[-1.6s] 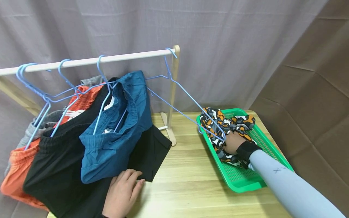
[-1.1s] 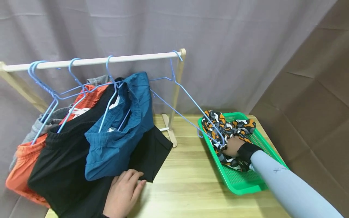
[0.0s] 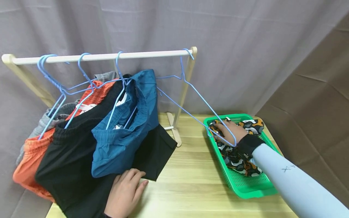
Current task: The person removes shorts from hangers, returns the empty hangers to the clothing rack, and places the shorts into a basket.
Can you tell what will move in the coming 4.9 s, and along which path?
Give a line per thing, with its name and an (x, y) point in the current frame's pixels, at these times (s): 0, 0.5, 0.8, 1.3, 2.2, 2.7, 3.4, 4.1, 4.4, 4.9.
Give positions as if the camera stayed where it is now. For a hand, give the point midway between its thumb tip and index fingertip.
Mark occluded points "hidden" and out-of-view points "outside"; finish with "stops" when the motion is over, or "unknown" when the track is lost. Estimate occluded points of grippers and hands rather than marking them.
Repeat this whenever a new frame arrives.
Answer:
orange and black camouflage shorts: (237, 151) (239, 148) (240, 146) (240, 150) (234, 153) (234, 151) (245, 151) stops
left hand: (153, 176) (155, 177) (156, 177) (154, 176) (153, 177) (150, 177) (137, 174) (111, 150) (108, 148) (106, 147)
right hand: (219, 130) (217, 136) (218, 136) (249, 119) (234, 139) (235, 135) (220, 149) (204, 185) (201, 190) (202, 192)

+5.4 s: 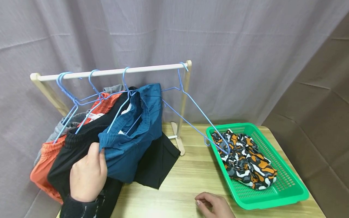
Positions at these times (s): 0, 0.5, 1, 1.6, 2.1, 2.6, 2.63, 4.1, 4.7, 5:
teal shorts: (132, 134) (130, 133) (126, 135) (120, 147) (134, 163) (162, 180) (162, 181) (179, 177) (185, 176) (189, 176)
light blue wire hanger: (129, 107) (127, 106) (123, 107) (122, 122) (141, 140) (171, 159) (172, 161) (195, 157) (208, 153) (212, 152)
left hand: (108, 149) (102, 150) (83, 158) (56, 171) (67, 176) (98, 176) (100, 176) (119, 168) (116, 171) (119, 173)
right hand: (200, 200) (199, 201) (199, 199) (203, 194) (213, 174) (230, 149) (230, 150) (240, 155) (253, 153) (255, 152)

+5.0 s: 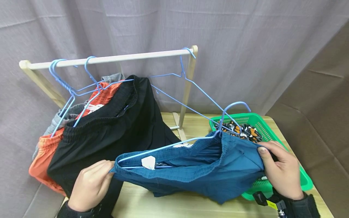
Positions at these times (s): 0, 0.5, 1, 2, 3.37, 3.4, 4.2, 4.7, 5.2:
teal shorts: (192, 168) (195, 168) (201, 167) (199, 170) (197, 176) (197, 176) (204, 178) (213, 177) (203, 183)
light blue wire hanger: (217, 145) (222, 145) (225, 142) (196, 146) (179, 154) (178, 154) (154, 155) (139, 151) (139, 155)
left hand: (122, 167) (124, 165) (130, 168) (152, 170) (127, 158) (126, 158) (96, 165) (79, 170) (78, 171)
right hand: (262, 145) (269, 147) (270, 145) (243, 148) (232, 153) (233, 153) (242, 152) (256, 149) (238, 153)

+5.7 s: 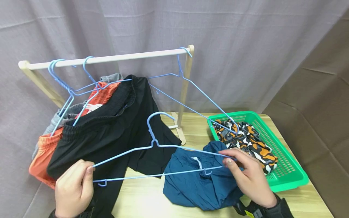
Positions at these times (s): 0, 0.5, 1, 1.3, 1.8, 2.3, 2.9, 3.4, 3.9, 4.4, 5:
light blue wire hanger: (156, 156) (166, 151) (168, 146) (178, 129) (185, 104) (182, 97) (178, 89) (179, 86) (177, 91) stops
left hand: (100, 166) (120, 159) (125, 156) (126, 160) (127, 165) (130, 166) (134, 166) (136, 165) (139, 166) stops
right hand: (228, 155) (237, 154) (238, 150) (245, 143) (245, 122) (236, 111) (226, 102) (226, 102) (226, 116) (240, 136) (207, 165)

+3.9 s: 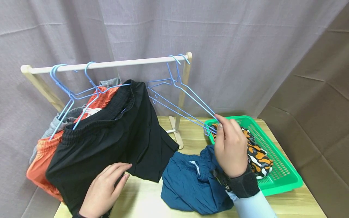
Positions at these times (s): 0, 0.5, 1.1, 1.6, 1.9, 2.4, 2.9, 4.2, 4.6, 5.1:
teal shorts: (197, 182) (197, 182) (198, 182) (198, 180) (198, 181) (197, 181) (198, 181) (205, 177) (232, 180) (288, 171)
right hand: (223, 119) (236, 139) (205, 168) (194, 178) (190, 178) (191, 174) (191, 176) (217, 175) (247, 182) (306, 173)

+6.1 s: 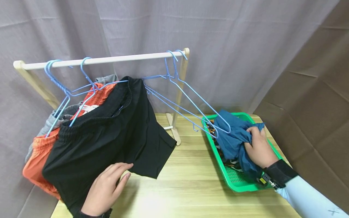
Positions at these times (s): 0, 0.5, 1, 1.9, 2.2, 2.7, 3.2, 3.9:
teal shorts: (240, 142) (239, 150) (239, 151) (238, 152) (238, 152) (243, 152) stops
left hand: (138, 169) (139, 168) (140, 168) (129, 166) (108, 161) (110, 160) (107, 160) (75, 139)
right hand: (252, 136) (241, 149) (230, 157) (228, 159) (226, 160) (210, 154) (197, 160) (197, 166)

